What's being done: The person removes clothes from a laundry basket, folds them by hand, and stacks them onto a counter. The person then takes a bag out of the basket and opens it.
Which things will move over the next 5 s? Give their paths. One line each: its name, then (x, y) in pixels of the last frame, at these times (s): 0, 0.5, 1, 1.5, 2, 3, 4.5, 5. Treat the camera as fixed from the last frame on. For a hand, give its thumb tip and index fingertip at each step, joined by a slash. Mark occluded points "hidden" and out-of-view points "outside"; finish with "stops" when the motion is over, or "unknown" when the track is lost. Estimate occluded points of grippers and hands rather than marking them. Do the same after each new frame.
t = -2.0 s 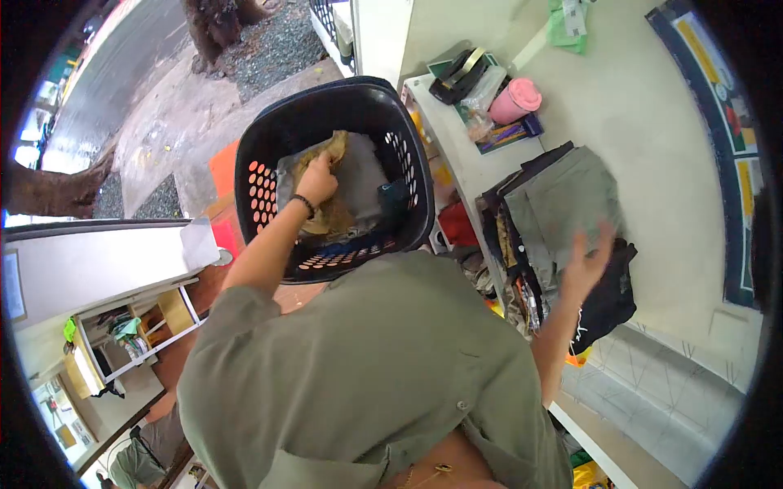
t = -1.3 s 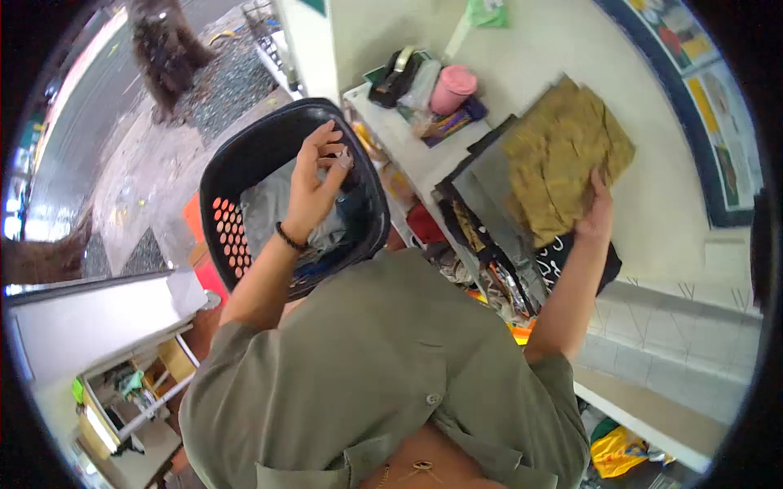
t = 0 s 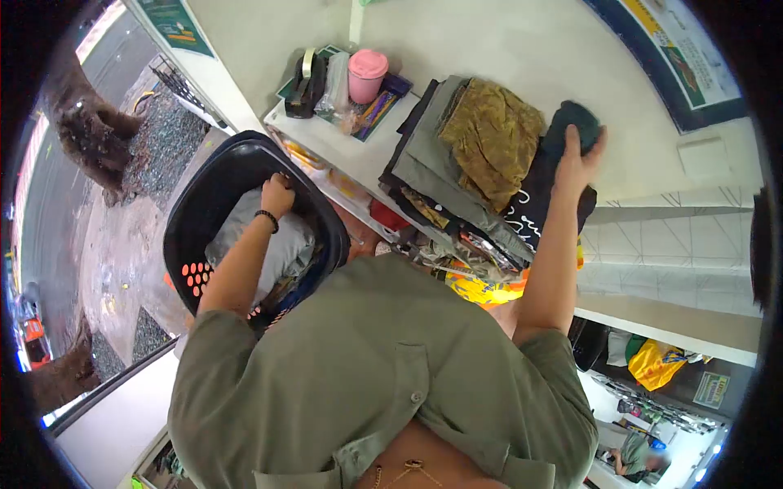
small dark teal folded cloth: (571, 128) (536, 136) (538, 143) stops
small black folded cloth: hidden (287, 198) (452, 159) (452, 167) (288, 239) hidden hidden hidden
light grey folded garment: (276, 247) (276, 247) (276, 247) (249, 247) (235, 242) (263, 249) stops
left hand: (293, 188)/(284, 182) (282, 199)/(279, 190) (284, 174)/(286, 158) (300, 239)/(284, 216) (194, 247)/(211, 237) (387, 210)/(403, 191) (454, 219)/(463, 200) (323, 304)/(324, 272)
right hand: (563, 125)/(592, 123) (503, 141)/(544, 126) (444, 173)/(441, 136) (455, 171)/(454, 155) (292, 223)/(294, 186) (491, 274)/(502, 264) (525, 255)/(541, 239) (413, 256)/(424, 250)

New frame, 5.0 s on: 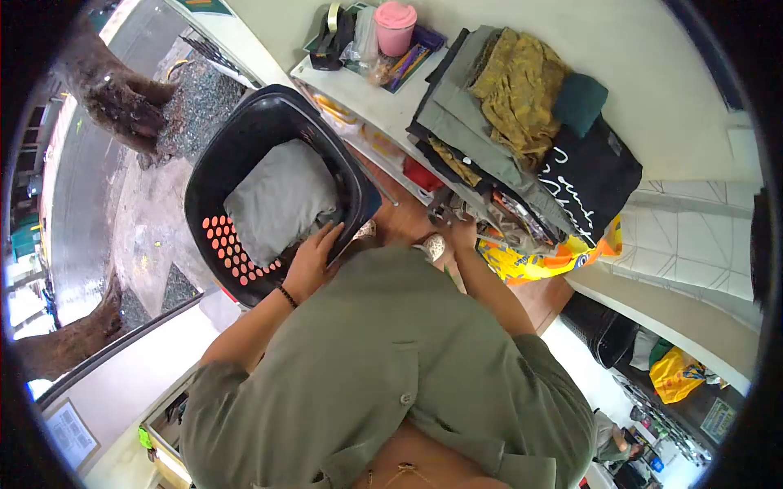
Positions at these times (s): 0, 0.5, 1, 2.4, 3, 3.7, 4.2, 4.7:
white patterned bag with grey trim: (450, 208) (450, 208) (450, 208) (437, 215) (449, 229) (411, 240) (274, 120) (254, 176)
left hand: (338, 257)/(341, 223) (348, 261)/(344, 220) (343, 261)/(342, 225) (437, 216)/(448, 205) (442, 257)/(443, 249) (408, 345)/(409, 336) (108, 362)/(73, 356) (190, 268)/(189, 261)
right hand: (444, 218)/(456, 213) (464, 183)/(478, 187) (476, 204)/(485, 204) (464, 239)/(470, 237) (465, 235)/(482, 230) (437, 303)/(442, 281) (284, 289)/(254, 261) (259, 236)/(248, 229)

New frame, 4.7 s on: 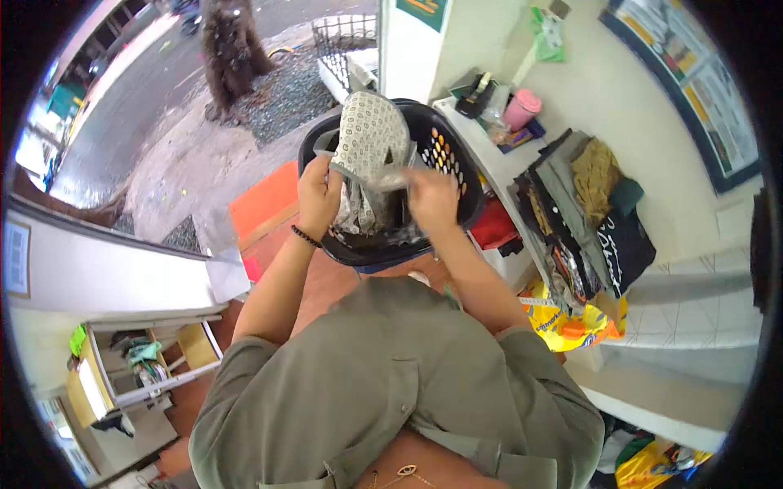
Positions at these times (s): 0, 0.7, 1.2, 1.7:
white patterned bag with grey trim: (371, 159) (377, 166) (372, 176) (373, 175)
left hand: (339, 168)/(339, 163) (321, 135)/(334, 141) (325, 139)/(332, 140) (291, 144)/(298, 152)
right hand: (413, 183)/(407, 173) (372, 221)/(370, 215) (372, 141)/(378, 134) (409, 176)/(422, 173)

